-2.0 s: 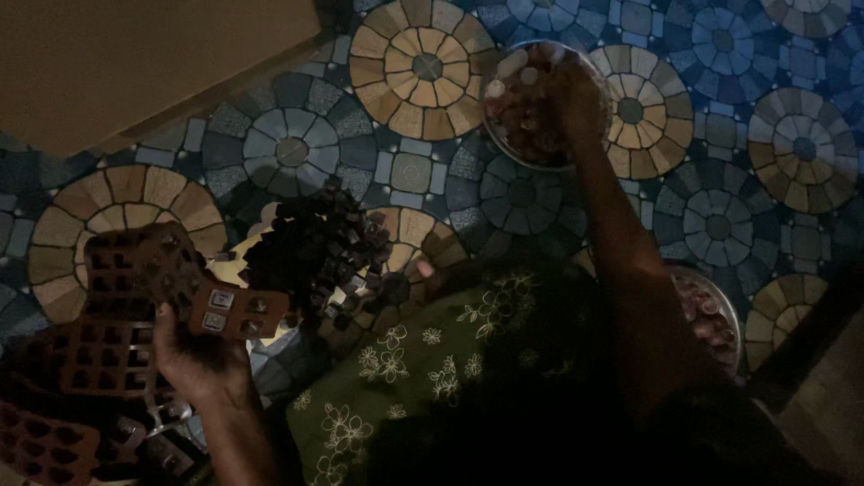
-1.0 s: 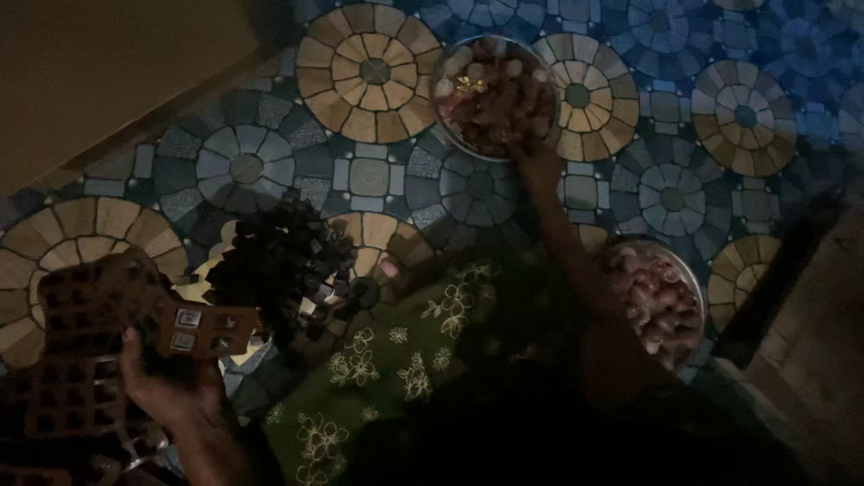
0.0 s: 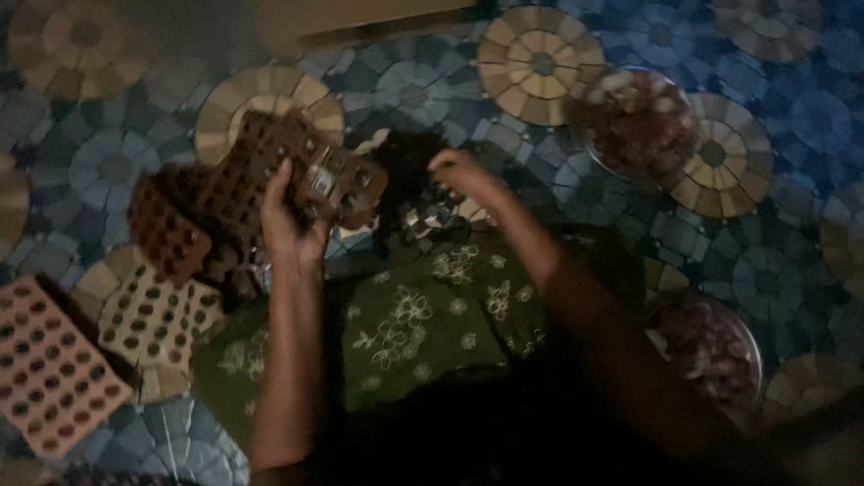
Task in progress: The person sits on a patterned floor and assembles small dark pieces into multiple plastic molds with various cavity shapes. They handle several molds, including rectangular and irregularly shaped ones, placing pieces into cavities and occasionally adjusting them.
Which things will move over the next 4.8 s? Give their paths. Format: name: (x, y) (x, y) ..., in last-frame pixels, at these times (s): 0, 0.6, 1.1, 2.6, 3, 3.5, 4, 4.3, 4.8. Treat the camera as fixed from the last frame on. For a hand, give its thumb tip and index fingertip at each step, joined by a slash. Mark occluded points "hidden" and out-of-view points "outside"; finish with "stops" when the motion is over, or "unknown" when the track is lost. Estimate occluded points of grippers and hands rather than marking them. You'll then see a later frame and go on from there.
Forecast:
brown silicone mold with rectangular cavities: (324, 175) (328, 188) (348, 191) (364, 191) stops
left hand: (280, 162)/(288, 160) (326, 188)/(301, 179) (339, 188)/(337, 181) (374, 198)/(370, 188) (381, 201)/(365, 179) (366, 201)/(349, 174) (368, 193)/(364, 185) (365, 194)/(358, 175) (361, 199)/(346, 172)
right hand: (434, 172)/(432, 169) (429, 193)/(417, 173) (427, 193)/(416, 172) (397, 189)/(394, 177) (392, 190)/(395, 192) (412, 172)/(402, 168) (381, 215)/(391, 186) (390, 202)/(390, 187) (408, 185)/(401, 180)

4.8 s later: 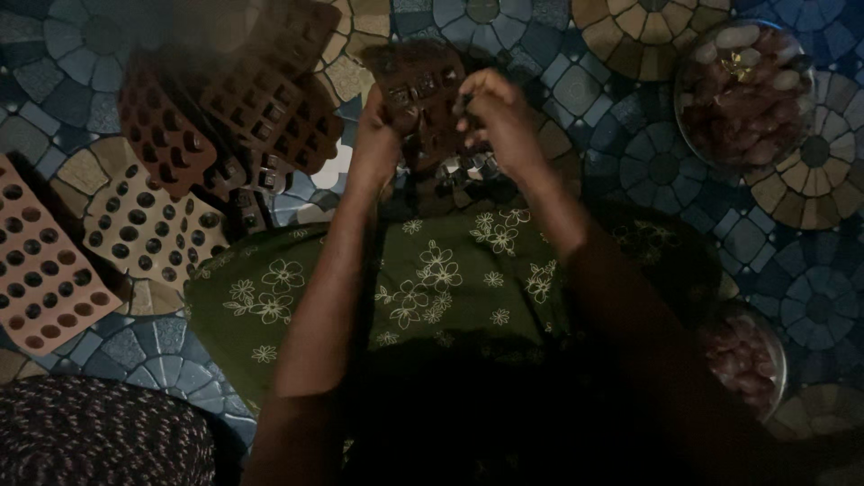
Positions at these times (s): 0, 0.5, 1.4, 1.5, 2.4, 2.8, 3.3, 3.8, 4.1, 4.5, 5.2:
brown silicone mold with rectangular cavities: (420, 99) (428, 107) (420, 113) (418, 113) (375, 88) (379, 93) (384, 90) (427, 109) (426, 110) (441, 102) (427, 104)
left hand: (413, 109)/(401, 70) (428, 122)/(434, 105) (430, 110)/(423, 95) (427, 112)/(414, 93) (384, 91)/(343, 67) (384, 97)/(335, 79) (387, 96)/(372, 70) (435, 125)/(423, 117) (437, 120)/(413, 122) (422, 120)/(414, 115) (431, 114)/(425, 104)
right hand: (471, 103)/(463, 94) (442, 109)/(448, 77) (458, 97)/(456, 94) (459, 94)/(455, 90) (508, 84)/(511, 68) (503, 133)/(475, 94) (509, 110)/(498, 100) (428, 118)/(435, 78) (438, 114)/(434, 85) (538, 57)/(524, 39) (464, 89)/(463, 85)

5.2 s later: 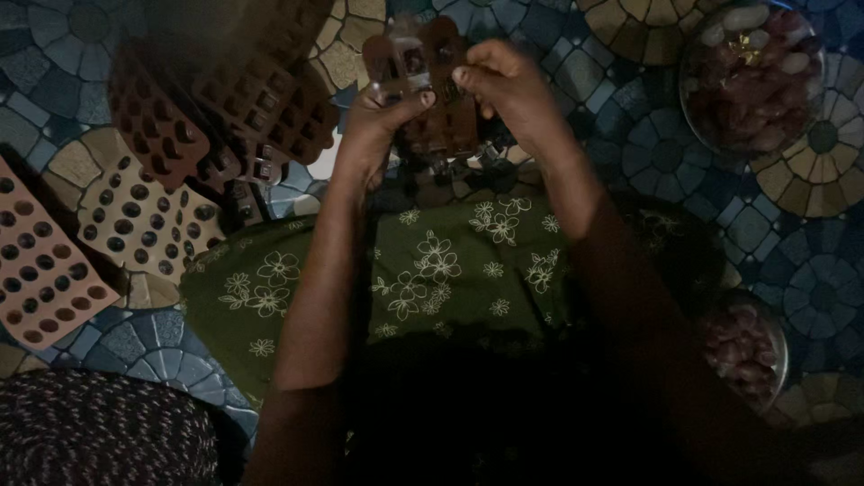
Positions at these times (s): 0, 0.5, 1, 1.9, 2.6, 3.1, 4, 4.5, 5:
brown silicone mold with rectangular cavities: (424, 89) (420, 93) (412, 71) (393, 72) (379, 68) (424, 94) (423, 89) (433, 97) (432, 85)
left hand: (428, 100)/(422, 89) (426, 100)/(428, 89) (407, 85)/(415, 95) (373, 71)/(354, 50) (369, 70)/(331, 57) (403, 75)/(403, 78) (402, 77)/(408, 77) (428, 92)/(436, 95) (396, 78)/(420, 82)
right hand: (461, 72)/(460, 69) (438, 97)/(451, 71) (507, 43)/(481, 55) (524, 37)/(504, 34) (500, 81)/(487, 50) (420, 109)/(425, 78) (458, 82)/(446, 72) (436, 84)/(456, 57) (469, 68)/(464, 65)

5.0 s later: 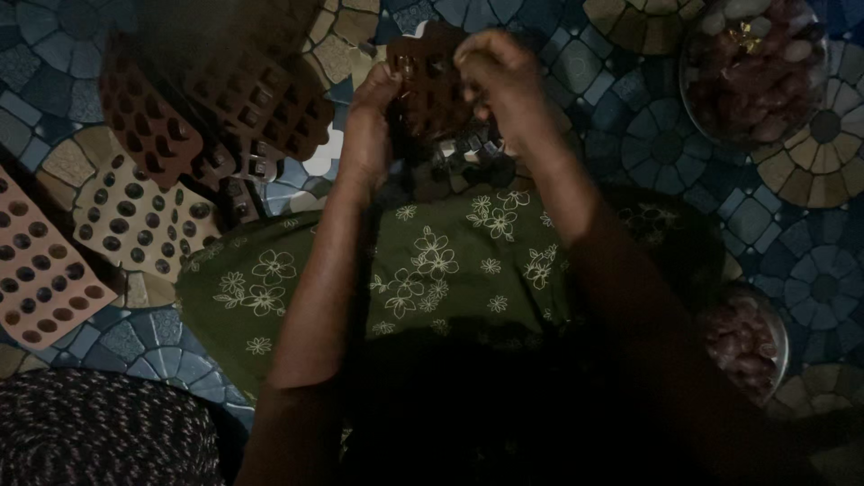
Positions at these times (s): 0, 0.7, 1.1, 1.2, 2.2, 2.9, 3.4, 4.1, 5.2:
brown silicone mold with rectangular cavities: (429, 81) (424, 102) (416, 97) (418, 91) (388, 90) (409, 101) (412, 110) (401, 104) (418, 90)
left hand: (392, 74)/(417, 78) (414, 77)/(414, 65) (406, 74)/(407, 65) (393, 72)/(398, 63) (368, 71)/(365, 59) (394, 77)/(391, 68) (400, 73)/(395, 59) (345, 55)/(350, 51) (401, 79)/(410, 84)
right hand: (467, 63)/(461, 60) (417, 102)/(429, 62) (443, 82)/(434, 59) (468, 59)/(463, 34) (505, 82)/(484, 39) (428, 95)/(430, 56) (442, 82)/(433, 56) (426, 121)/(417, 100) (414, 104)/(428, 68)

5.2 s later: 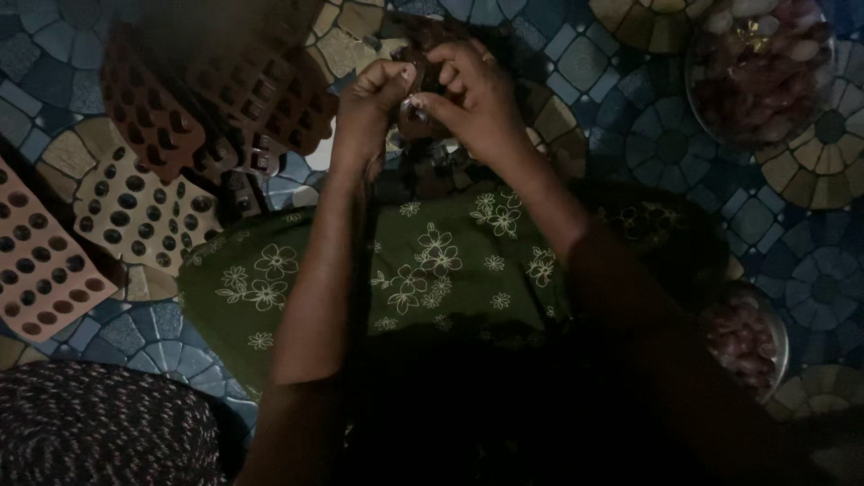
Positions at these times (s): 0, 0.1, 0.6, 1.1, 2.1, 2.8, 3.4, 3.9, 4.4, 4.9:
brown silicone mold with rectangular cavities: (421, 84) (419, 84) (425, 62) (411, 60) (411, 55) (408, 51) (425, 54) (425, 55) (436, 71) (446, 87)
left hand: (404, 72)/(413, 78) (412, 73)/(421, 79) (381, 52)/(397, 62) (350, 56)/(369, 40) (419, 80)/(421, 75) (430, 82)/(428, 74) (430, 80)/(439, 80) (429, 81)/(434, 79) (435, 77)/(443, 84) (438, 86)/(453, 91)
right hand: (417, 98)/(431, 61) (419, 96)/(439, 63) (515, 37)/(494, 29) (473, 53)/(441, 65) (459, 60)/(441, 71) (447, 71)/(445, 62) (439, 76)/(446, 43) (434, 79)/(450, 46) (490, 46)/(482, 40) (467, 62)/(449, 49)

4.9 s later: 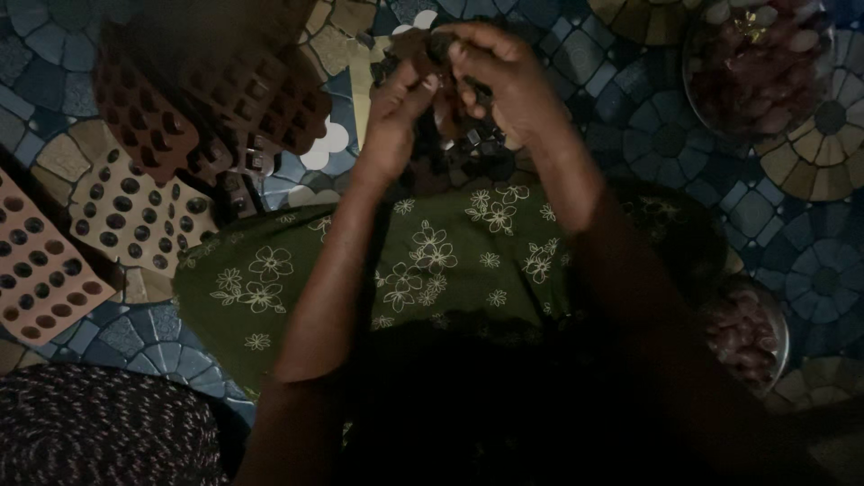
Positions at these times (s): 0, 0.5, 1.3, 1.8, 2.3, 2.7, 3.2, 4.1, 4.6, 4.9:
brown silicone mold with rectangular cavities: (440, 78) (298, 59) (194, 84) stops
cream mold with oval cavities: (138, 209) (138, 209) (138, 209) (138, 209) (138, 209) (129, 234) (201, 81) (422, 79) (416, 86) (406, 88)
left hand: (432, 77)/(448, 82) (258, 54)/(268, 20) (92, 81)/(89, 37) (64, 197)/(67, 185) (159, 244)/(173, 238) (62, 238)/(78, 209) (110, 111)/(86, 67) (296, 13)/outside (335, 12)/outside (334, 30)/outside
right hand: (461, 52)/(442, 38) (501, 50)/(504, 27) (507, 61)/(491, 27) (493, 52)/(488, 32) (497, 51)/(491, 43) (492, 57)/(486, 42) (449, 45)/(436, 52) outside outside outside

